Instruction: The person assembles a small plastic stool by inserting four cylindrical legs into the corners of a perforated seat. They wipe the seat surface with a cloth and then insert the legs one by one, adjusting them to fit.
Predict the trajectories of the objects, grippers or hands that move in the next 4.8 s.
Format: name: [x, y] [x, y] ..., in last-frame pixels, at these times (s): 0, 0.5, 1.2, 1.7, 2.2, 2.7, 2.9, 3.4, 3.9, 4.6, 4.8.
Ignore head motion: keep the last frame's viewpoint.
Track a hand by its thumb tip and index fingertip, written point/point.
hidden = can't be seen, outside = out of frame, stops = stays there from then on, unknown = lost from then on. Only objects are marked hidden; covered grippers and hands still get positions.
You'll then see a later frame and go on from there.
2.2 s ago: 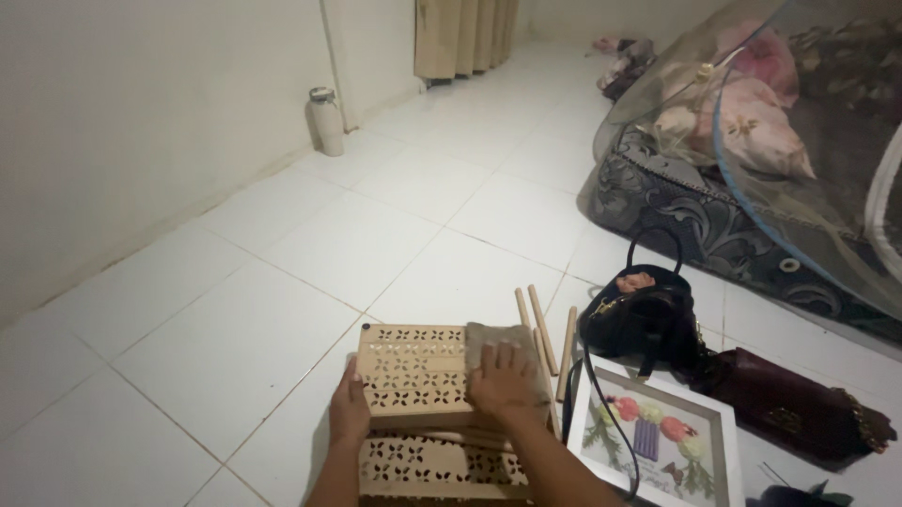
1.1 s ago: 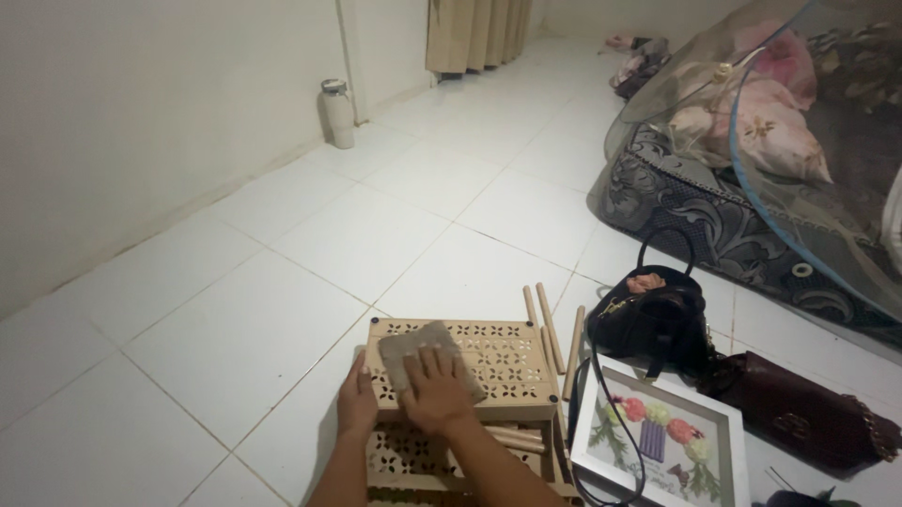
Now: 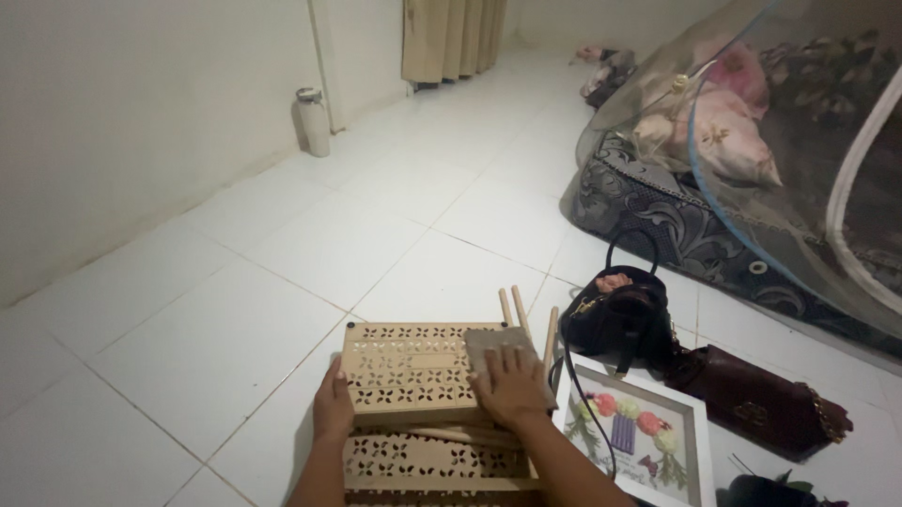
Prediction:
perforated beige plastic tray: [430, 370] [433, 369] [432, 366] [440, 346] [443, 334] [441, 323] [439, 316] [436, 329] [437, 339] [434, 348] [436, 350]
grey-brown cloth: [506, 363] [562, 411] [575, 425] stops
left hand: [339, 372]/[338, 359] [339, 370]/[338, 355] [341, 372]/[335, 369] [340, 349]/[348, 347] [333, 334]/[346, 330] [340, 326]/[346, 324] [350, 322]/[350, 309] [358, 333]/[355, 304] [357, 345]/[352, 317] [364, 365]/[360, 340] [363, 366]/[356, 339]
right hand: [476, 374]/[493, 346] [544, 422]/[553, 412] [522, 407]/[529, 371] [525, 381]/[534, 348] [526, 337]/[528, 328] [522, 304]/[532, 300] [527, 294]/[537, 295] [512, 300]/[516, 289] [500, 325]/[518, 308] [503, 341]/[508, 322] [491, 369]/[513, 329]

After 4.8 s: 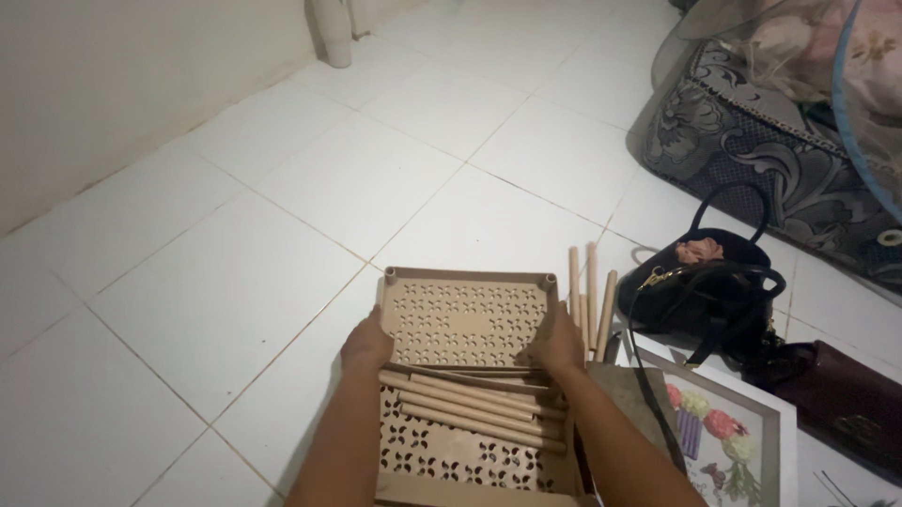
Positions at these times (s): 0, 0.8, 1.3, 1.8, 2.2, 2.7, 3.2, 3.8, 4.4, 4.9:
beige cylindrical leg: [575, 292] [575, 292] [575, 292] [566, 308] [570, 305] [580, 294] [681, 342] [703, 386] [656, 361] [640, 351]
left hand: [381, 336]/[375, 302] [372, 335]/[378, 320] [372, 337]/[361, 303] [379, 346]/[362, 309] [380, 346]/[362, 310] [390, 344]/[376, 313] [538, 341]/[537, 301] [557, 355]/[563, 351] stops
right hand: [530, 349]/[560, 302] [528, 345]/[566, 295] [559, 312]/[569, 296] [569, 349]/[582, 339] [577, 346]/[582, 344] [597, 305]/[608, 309] [670, 218]/[669, 223] [604, 276]/[610, 276] [595, 283]/[603, 277] [598, 284]/[605, 282]

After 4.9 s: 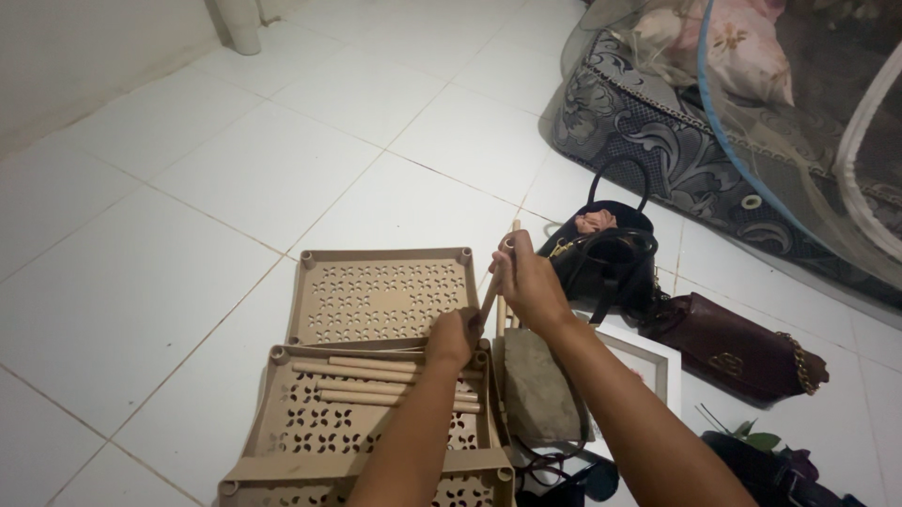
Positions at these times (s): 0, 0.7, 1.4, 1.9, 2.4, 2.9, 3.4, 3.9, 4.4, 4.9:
perforated beige plastic tray: [385, 299] [384, 298] [386, 297] [384, 299] [377, 286] [375, 283] [375, 282] [375, 281] [386, 281] [369, 295]
beige cylindrical leg: [492, 290] [490, 295] [492, 297] [488, 296] [476, 273] [479, 271] stops
beige cylindrical leg: [502, 321] [502, 321] [502, 321] [502, 321] [502, 321] [502, 321] [502, 321] [483, 292] [508, 173] [202, 229]
left hand: [477, 325]/[480, 323] [476, 322]/[482, 327] [478, 329]/[481, 324] [475, 322]/[477, 317] [466, 310]/[464, 308] [464, 311]/[466, 307] [468, 315]/[465, 306] [470, 316]/[464, 301] [327, 270]/[322, 256] [295, 280]/[290, 261]
right hand: [497, 251]/[505, 249] [493, 260]/[504, 255] [495, 263]/[506, 260] [488, 261]/[498, 258] [472, 243]/[483, 238] [486, 247]/[489, 244] [498, 333]/[504, 329] [500, 320]/[505, 319] [528, 182]/[540, 184] [339, 215]/[342, 212]

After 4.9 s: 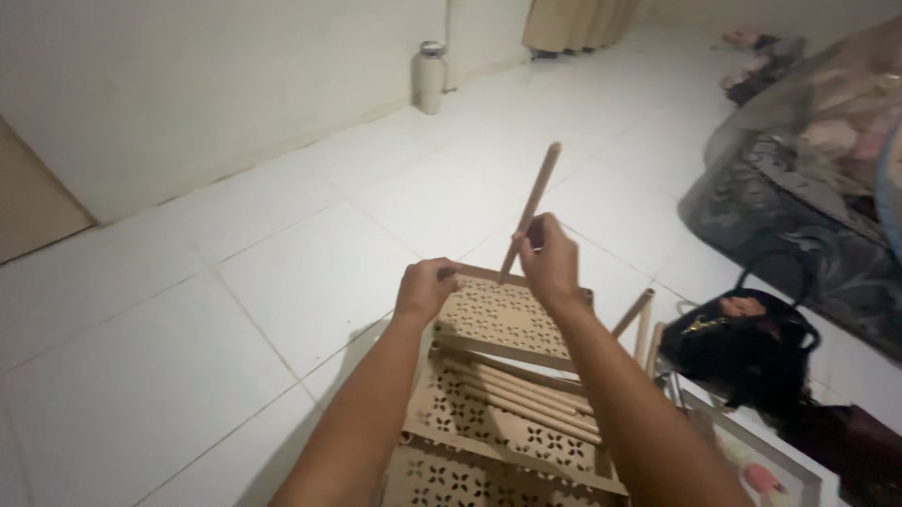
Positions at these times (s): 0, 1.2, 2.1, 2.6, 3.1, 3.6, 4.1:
beige cylindrical leg: [530, 213] [414, 231] [416, 233] [419, 231] [408, 232] [416, 231] [419, 234]
left hand: [458, 285]/[457, 269] [443, 297]/[444, 301] [439, 298]/[445, 303] [436, 301]/[442, 304] [435, 299]/[441, 301] stops
right hand: [517, 239]/[518, 237] [448, 284]/[456, 274] [447, 282]/[452, 275] [444, 286]/[449, 282] stops

